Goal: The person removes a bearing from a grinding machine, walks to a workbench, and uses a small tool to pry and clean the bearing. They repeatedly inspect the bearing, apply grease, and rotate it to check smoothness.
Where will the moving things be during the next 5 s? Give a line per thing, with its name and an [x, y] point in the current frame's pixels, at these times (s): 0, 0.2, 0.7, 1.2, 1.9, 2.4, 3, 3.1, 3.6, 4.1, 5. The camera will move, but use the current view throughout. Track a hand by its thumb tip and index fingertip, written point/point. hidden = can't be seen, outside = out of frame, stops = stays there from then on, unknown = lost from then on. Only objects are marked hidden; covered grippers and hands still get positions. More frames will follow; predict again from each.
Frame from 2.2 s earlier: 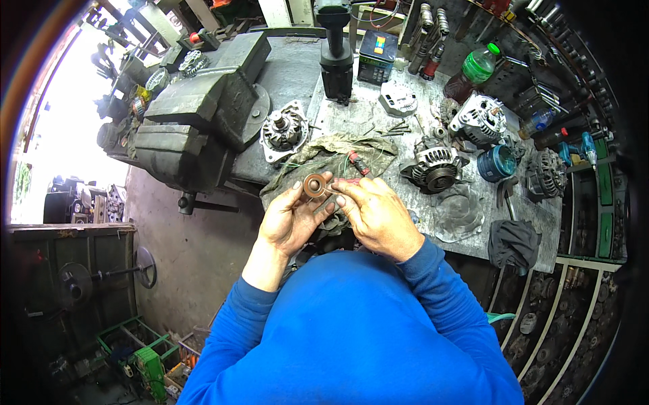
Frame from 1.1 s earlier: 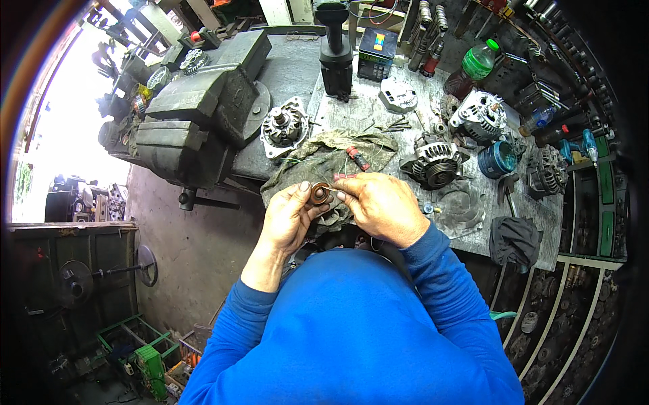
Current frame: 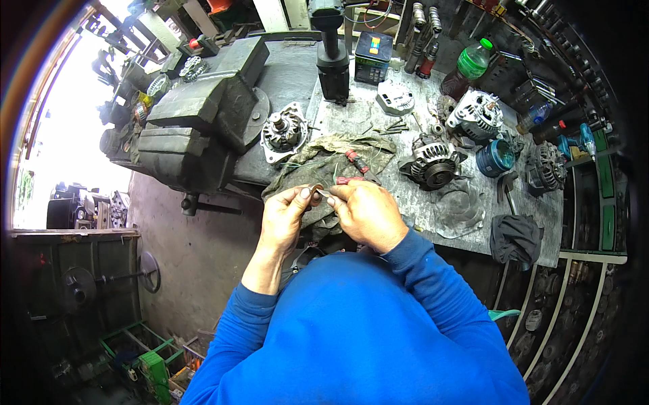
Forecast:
left hand: [308, 189]/[317, 188] [300, 188]/[314, 187] [294, 186]/[313, 185] [296, 185]/[316, 186] [297, 186]/[315, 193] [305, 187]/[317, 190] [305, 181]/[317, 183] stops
right hand: [333, 202]/[336, 196] [327, 199]/[330, 190] [330, 201]/[329, 189] [332, 200]/[331, 192] [329, 203]/[332, 206] [328, 201]/[335, 199] [327, 196]/[334, 191] [329, 194]/[336, 188] [324, 191]/[331, 183] [326, 191]/[335, 192] [326, 190]/[340, 193]

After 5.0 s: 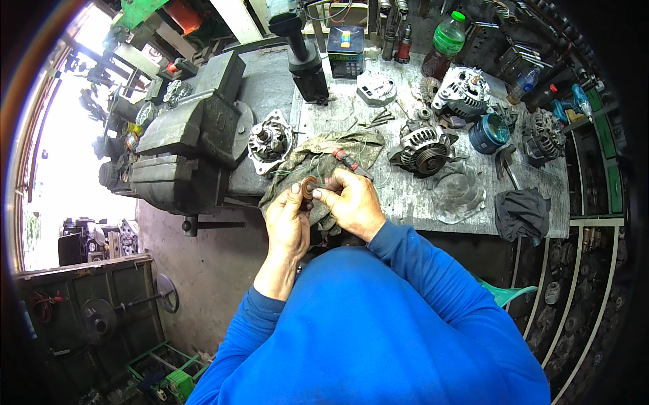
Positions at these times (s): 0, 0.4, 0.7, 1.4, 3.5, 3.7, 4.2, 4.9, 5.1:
left hand: [292, 186]/[306, 184] [290, 182]/[304, 179] [290, 179]/[305, 177] [308, 197]/[315, 189] [307, 198]/[310, 185] [313, 188]/[315, 178] [307, 178]/[306, 166] [296, 184]/[319, 182] [298, 183]/[319, 184]
right hand: [316, 194]/[331, 195] [314, 192]/[329, 192] [314, 191]/[327, 193] [321, 198]/[330, 209] [329, 206]/[336, 203] [334, 195]/[339, 193] [340, 192]/[345, 189] [335, 195]/[335, 187] [336, 196]/[337, 188]

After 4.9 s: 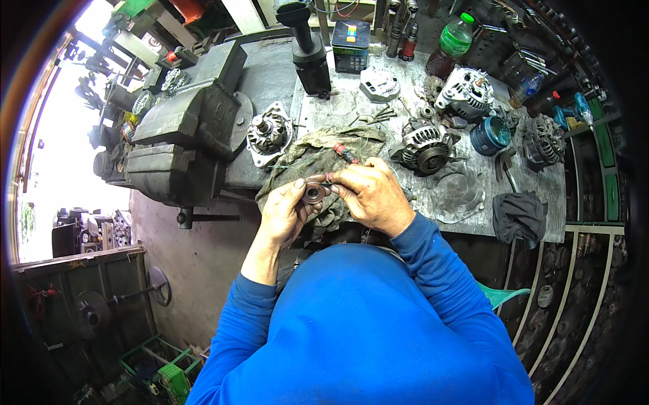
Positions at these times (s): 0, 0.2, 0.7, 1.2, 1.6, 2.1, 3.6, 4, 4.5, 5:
small ball bearing: [313, 192] [313, 192] [314, 197] [318, 197] [317, 193] [329, 190] [363, 192] [366, 182] [372, 184] [352, 176]
small orange and black screwdriver: [329, 186] [328, 186] [330, 191] [332, 200] [332, 195] [346, 198] [389, 202] [384, 197] [386, 185] [397, 185]
thin brown bearing seal ring: [313, 192] [313, 192] [314, 197] [318, 197] [317, 193] [329, 190] [362, 192] [365, 182] [374, 183] [393, 181]
left hand: [297, 178]/[319, 177] [298, 177]/[319, 179] [310, 175]/[326, 189] [311, 174]/[326, 194] [305, 172]/[323, 188] [317, 169]/[335, 185] [347, 179]/[358, 179] [347, 169]/[365, 170] [361, 170]/[374, 172] [338, 159]/[355, 163]
right hand: [336, 190]/[336, 182] [337, 191]/[338, 183] [336, 198]/[342, 191] [333, 200]/[343, 213] [333, 200]/[345, 204] [346, 201]/[353, 207] [379, 206]/[380, 210] [377, 196]/[379, 207] [382, 190]/[382, 185] [404, 189]/[404, 186]

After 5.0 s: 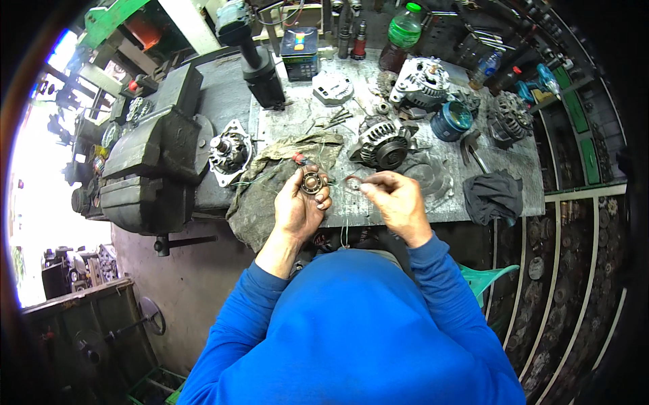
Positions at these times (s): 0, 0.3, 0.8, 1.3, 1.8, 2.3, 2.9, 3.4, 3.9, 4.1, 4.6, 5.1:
small ball bearing: [312, 183] [312, 186] [311, 207] [322, 201] [331, 194] [313, 201] [306, 204] [345, 182] [345, 189] [347, 193] [348, 192] [307, 199]
small orange and black screwdriver: [353, 186] [371, 196] [403, 188] [414, 187] [439, 182] stops
thin brown bearing seal ring: [353, 182] [368, 190] stops
left hand: [296, 169]/[313, 170] [296, 172]/[317, 175] [291, 199]/[312, 196] [298, 203]/[319, 198] [311, 194]/[333, 194] [287, 200]/[312, 200] [282, 211]/[306, 194] [325, 188]/[341, 182] [331, 193]/[340, 189] [326, 194]/[341, 191] [333, 195]/[343, 192] [297, 204]/[302, 200]
right hand: [365, 189]/[365, 186] [380, 201]/[380, 199] [397, 195]/[404, 187] [414, 193]/[408, 173] [475, 136]/[464, 119] [464, 121]/[448, 118] [481, 136]/[462, 106] [395, 204]/[367, 158] [385, 190]/[366, 147] [385, 191]/[359, 150] [391, 191]/[373, 142] [398, 190]/[372, 146]

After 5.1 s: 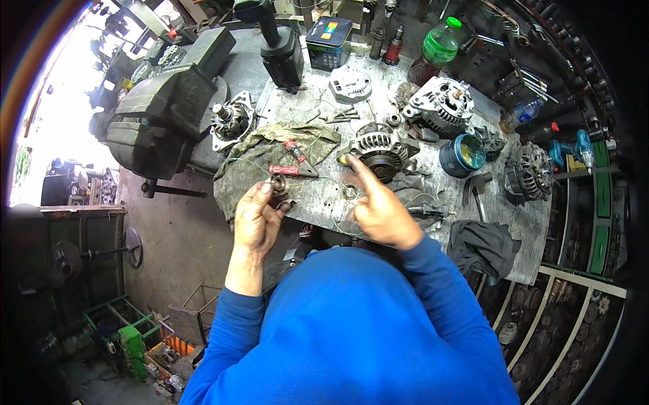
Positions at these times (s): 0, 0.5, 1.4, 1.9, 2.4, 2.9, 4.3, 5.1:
small ball bearing: [277, 186] [274, 194] [296, 188] [298, 188] [303, 187] [304, 191] [302, 197] [299, 195]
left hand: [265, 188]/[272, 185] [255, 199]/[268, 193] [283, 197]/[286, 189] [290, 195]/[296, 187] [292, 195]/[303, 186] [292, 194]/[304, 186] [294, 208]/[299, 196] [287, 201]/[292, 193]
right hand: [368, 207]/[355, 153] [340, 225]/[320, 166] [341, 214]/[334, 162] [338, 215]/[323, 168] [340, 205]/[313, 166] [334, 213]/[317, 167] [336, 212]/[303, 177] [331, 229]/[313, 181]

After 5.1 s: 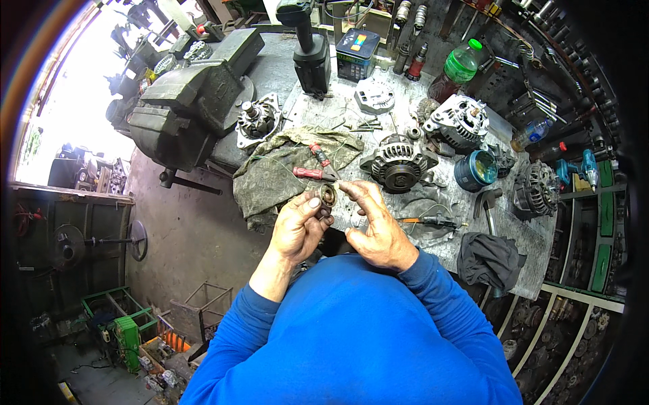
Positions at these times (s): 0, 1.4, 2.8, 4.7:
small ball bearing: [326, 195] [325, 197] [332, 191] [299, 198]
left hand: [313, 200]/[319, 194] [305, 194]/[319, 191] [313, 193]/[323, 189] [278, 198]/[294, 196]
right hand: [354, 231]/[341, 183] [353, 227]/[338, 177] [346, 232]/[336, 174] [370, 210]/[373, 194]

